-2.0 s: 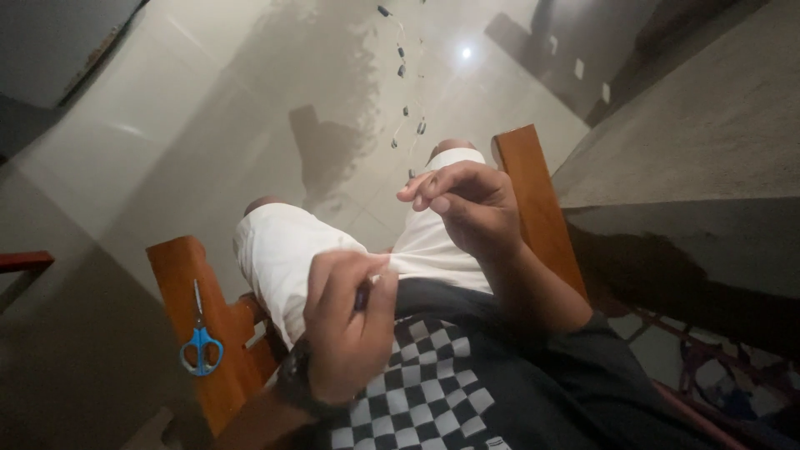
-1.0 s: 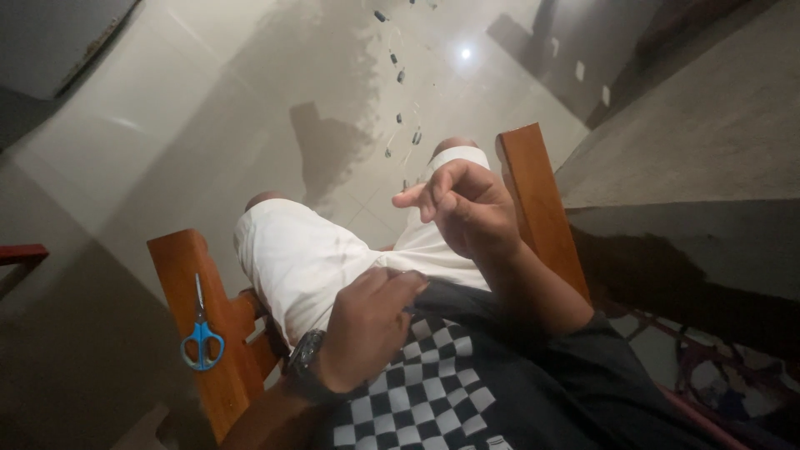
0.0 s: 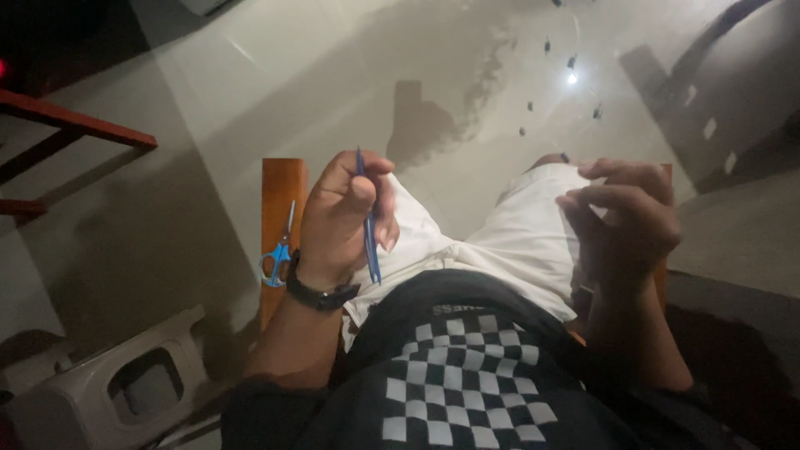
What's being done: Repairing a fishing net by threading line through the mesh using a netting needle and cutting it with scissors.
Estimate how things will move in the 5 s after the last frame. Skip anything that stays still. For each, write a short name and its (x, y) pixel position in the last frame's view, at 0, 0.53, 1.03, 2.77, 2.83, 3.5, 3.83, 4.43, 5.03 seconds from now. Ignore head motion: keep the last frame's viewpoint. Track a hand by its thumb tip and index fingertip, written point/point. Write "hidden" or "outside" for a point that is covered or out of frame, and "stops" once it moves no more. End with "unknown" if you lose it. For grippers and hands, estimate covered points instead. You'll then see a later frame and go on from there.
blue netting needle: (369, 217) (409, 234) (461, 274) (250, 212) (244, 208) (172, 253) (158, 235) (497, 210) (550, 209)
clear fishing net with small weights: (578, 106) (594, 110) (551, 130) (622, 108) (626, 111) (620, 105) (617, 102) (625, 127) (614, 131)
left hand: (364, 183)/(386, 170) (411, 185)/(450, 207) (466, 237)/(500, 250) (179, 220)/(195, 183) (171, 220)/(185, 180) (196, 261)/(175, 225) (181, 239)/(173, 230) (497, 218)/(507, 201) (543, 221)/(553, 202)
right hand: (564, 187)/(580, 197) (570, 181)/(588, 193) (528, 159)/(548, 170) (638, 171)/(668, 187) (616, 165)/(644, 182) (680, 174)/(695, 143) (649, 179)/(649, 159) (633, 214)/(642, 203) (619, 219)/(633, 204)

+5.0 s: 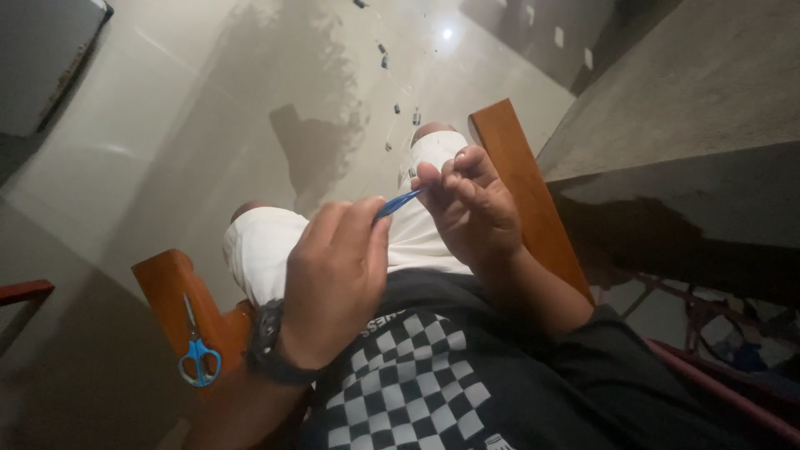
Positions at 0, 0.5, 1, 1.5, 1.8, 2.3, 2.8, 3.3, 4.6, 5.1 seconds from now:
blue netting needle: (385, 209) (410, 191) (415, 194) (338, 285) (319, 236) (342, 266) (422, 286) (309, 280) (269, 277) (279, 249)
clear fishing net with small weights: (408, 110) (407, 108) (376, 109) (369, 110) (362, 107) (350, 113) (350, 109) (331, 120) (321, 113) (306, 132)
left hand: (385, 222)/(383, 202) (422, 207)/(403, 188) (412, 194)/(407, 169) (320, 270)/(333, 263) (333, 230)/(345, 230) (393, 263)/(408, 258) (479, 338)/(480, 322) (332, 334)/(345, 324) (221, 328)/(224, 287) (243, 280)/(226, 244)
right hand: (455, 186)/(458, 168) (438, 190)/(447, 166) (425, 196)/(422, 173) (425, 174)/(420, 155) (416, 171)/(413, 152) (405, 176)/(404, 155) (385, 177)/(387, 162) (365, 177)/(366, 170) (364, 174)/(344, 188) (342, 223)/(322, 212)

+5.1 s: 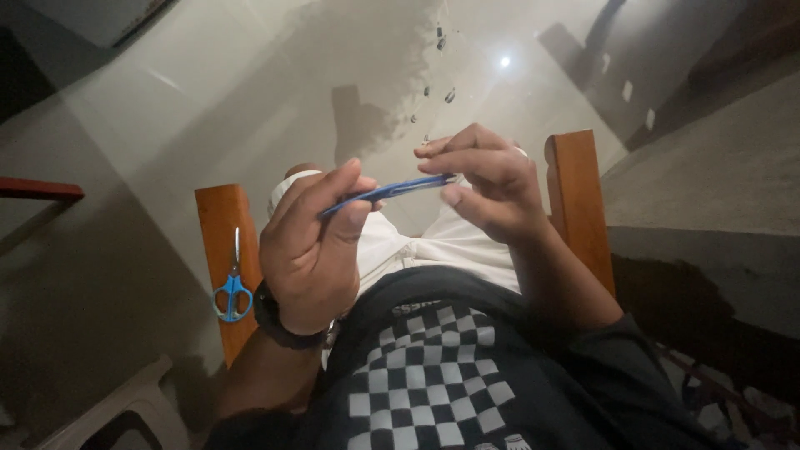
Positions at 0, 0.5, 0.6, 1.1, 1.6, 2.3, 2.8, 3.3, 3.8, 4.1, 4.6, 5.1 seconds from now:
blue netting needle: (388, 191) (436, 133) (439, 123) (423, 128) (415, 143) (422, 132) (411, 155) (445, 147) (479, 110) (466, 103) (416, 155) (243, 342)
clear fishing net with small weights: (440, 91) (444, 88) (448, 86) (454, 84) (453, 85) (459, 84) (458, 92) (458, 96) (459, 95) (456, 89) (458, 97) (455, 72)
left hand: (360, 206)/(354, 169) (433, 185)/(433, 178) (433, 190)/(434, 184) (438, 148)/(429, 150) (386, 151)/(388, 165) (280, 140)/(290, 151) (257, 119)/(279, 134) (261, 130)/(262, 144) (304, 170)/(307, 186) (363, 222)/(365, 232) (410, 195)/(408, 140) (255, 356)/(286, 338)
right hand: (441, 187)/(427, 171) (457, 153)/(447, 154) (465, 146)/(454, 150) (453, 153)/(448, 147) (454, 153)/(447, 147) (464, 154)/(453, 144) (460, 166)/(451, 163) (481, 161)/(468, 156) (504, 144)/(493, 130) (495, 140)/(485, 126) (462, 166)/(451, 161) (482, 115)/(477, 109)

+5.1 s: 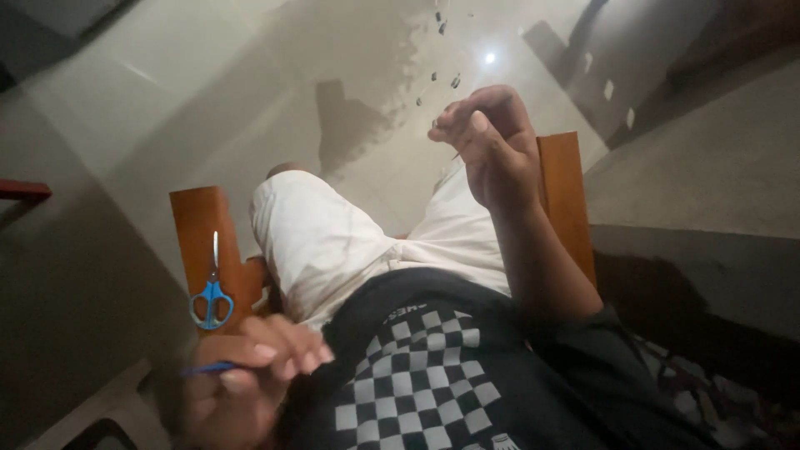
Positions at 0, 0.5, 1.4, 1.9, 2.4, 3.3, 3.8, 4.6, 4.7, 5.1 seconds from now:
blue netting needle: (225, 366) (252, 358) (289, 374) (292, 387) (294, 393) (303, 369) (312, 343) (296, 302) (304, 273) (463, 176)
clear fishing net with small weights: (446, 75) (436, 69) (434, 65) (422, 65) (436, 69) (488, 83) (537, 102) (514, 135) (509, 136) (509, 122)
left hand: (239, 381)/(272, 359) (262, 364)/(279, 370) (313, 379)/(311, 387) (319, 391)/(315, 398) (317, 394)/(318, 401) (319, 369)/(318, 364) (326, 347)/(326, 338) (300, 301)/(307, 269) (321, 278)/(330, 254) (464, 188)/(465, 180)
right hand: (473, 120)/(469, 114) (454, 105)/(454, 103) (442, 103)/(445, 101) (441, 108)/(444, 105) (476, 126)/(473, 119) (522, 160)/(524, 152) (593, 200)/(589, 193) (551, 216)/(567, 218) (542, 208)/(561, 212) (536, 200)/(542, 201)

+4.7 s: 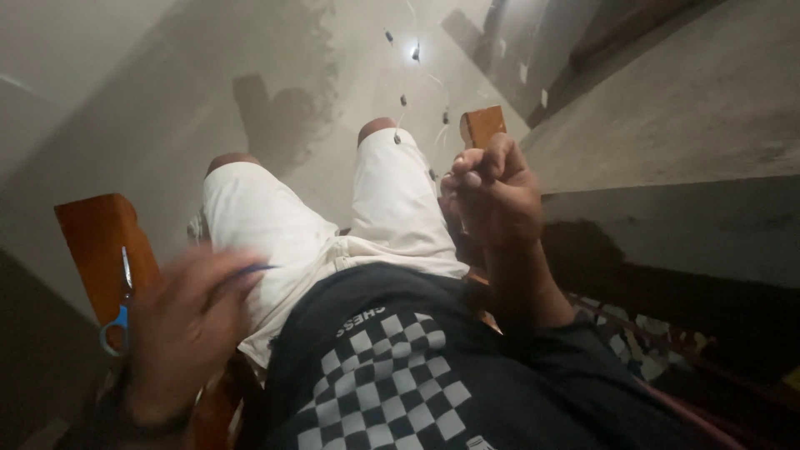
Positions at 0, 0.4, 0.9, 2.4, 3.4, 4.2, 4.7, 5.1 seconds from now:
blue netting needle: (231, 278) (390, 150) (407, 146) (274, 361) (327, 407) (445, 348) (356, 267) (253, 174)
clear fishing net with small weights: (431, 106) (430, 91) (427, 81) (363, 57) (351, 72) (329, 68) (341, 72) (359, 88)
left hand: (252, 280)/(259, 252) (393, 162)/(393, 153) (412, 162)/(406, 140) (286, 352)/(296, 332) (333, 376)/(347, 359) (426, 338)/(426, 337) (419, 323)/(428, 319) (257, 183)/(273, 158)
right hand: (472, 176)/(491, 178) (465, 168)/(471, 169) (457, 169)/(468, 170) (392, 123)/(403, 134) (358, 143)/(387, 141) (343, 131)/(366, 129) (363, 136)/(391, 137) (385, 164)/(409, 159)

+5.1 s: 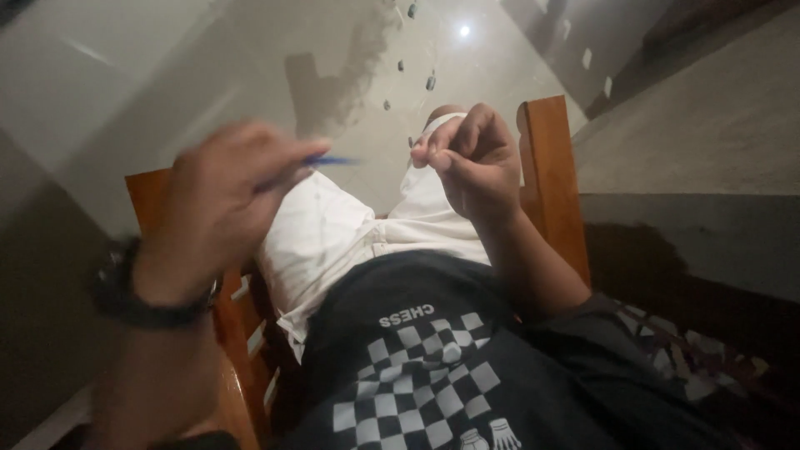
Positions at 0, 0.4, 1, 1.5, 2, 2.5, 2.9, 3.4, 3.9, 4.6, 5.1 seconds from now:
blue netting needle: (306, 161) (409, 140) (469, 159) (448, 275) (451, 278) (431, 243) (406, 204) (323, 254) (266, 267) (194, 266) hidden
clear fishing net with small weights: (419, 77) (432, 82) (441, 78) (432, 78) (438, 82) (435, 81) (436, 84) (424, 85) (419, 84) (421, 83) (408, 81)
left hand: (309, 170)/(326, 146) (398, 141)/(379, 151) (476, 163)/(461, 166) (444, 281)/(454, 276) (443, 243)/(431, 218) (424, 213)/(405, 173) (389, 185)/(382, 153) (291, 280)/(277, 265) (306, 258)/(293, 220) (247, 406)/(265, 379) (449, 369)/(458, 374)
right hand: (438, 159)/(464, 154) (450, 169)/(473, 163) (455, 186)/(475, 174) (444, 165)/(474, 165) (450, 167)/(479, 166) (451, 166)/(481, 165) (453, 169)/(479, 166) (434, 166)/(462, 167) (431, 163)/(458, 162) (430, 162)/(458, 163) (423, 159)/(451, 162)

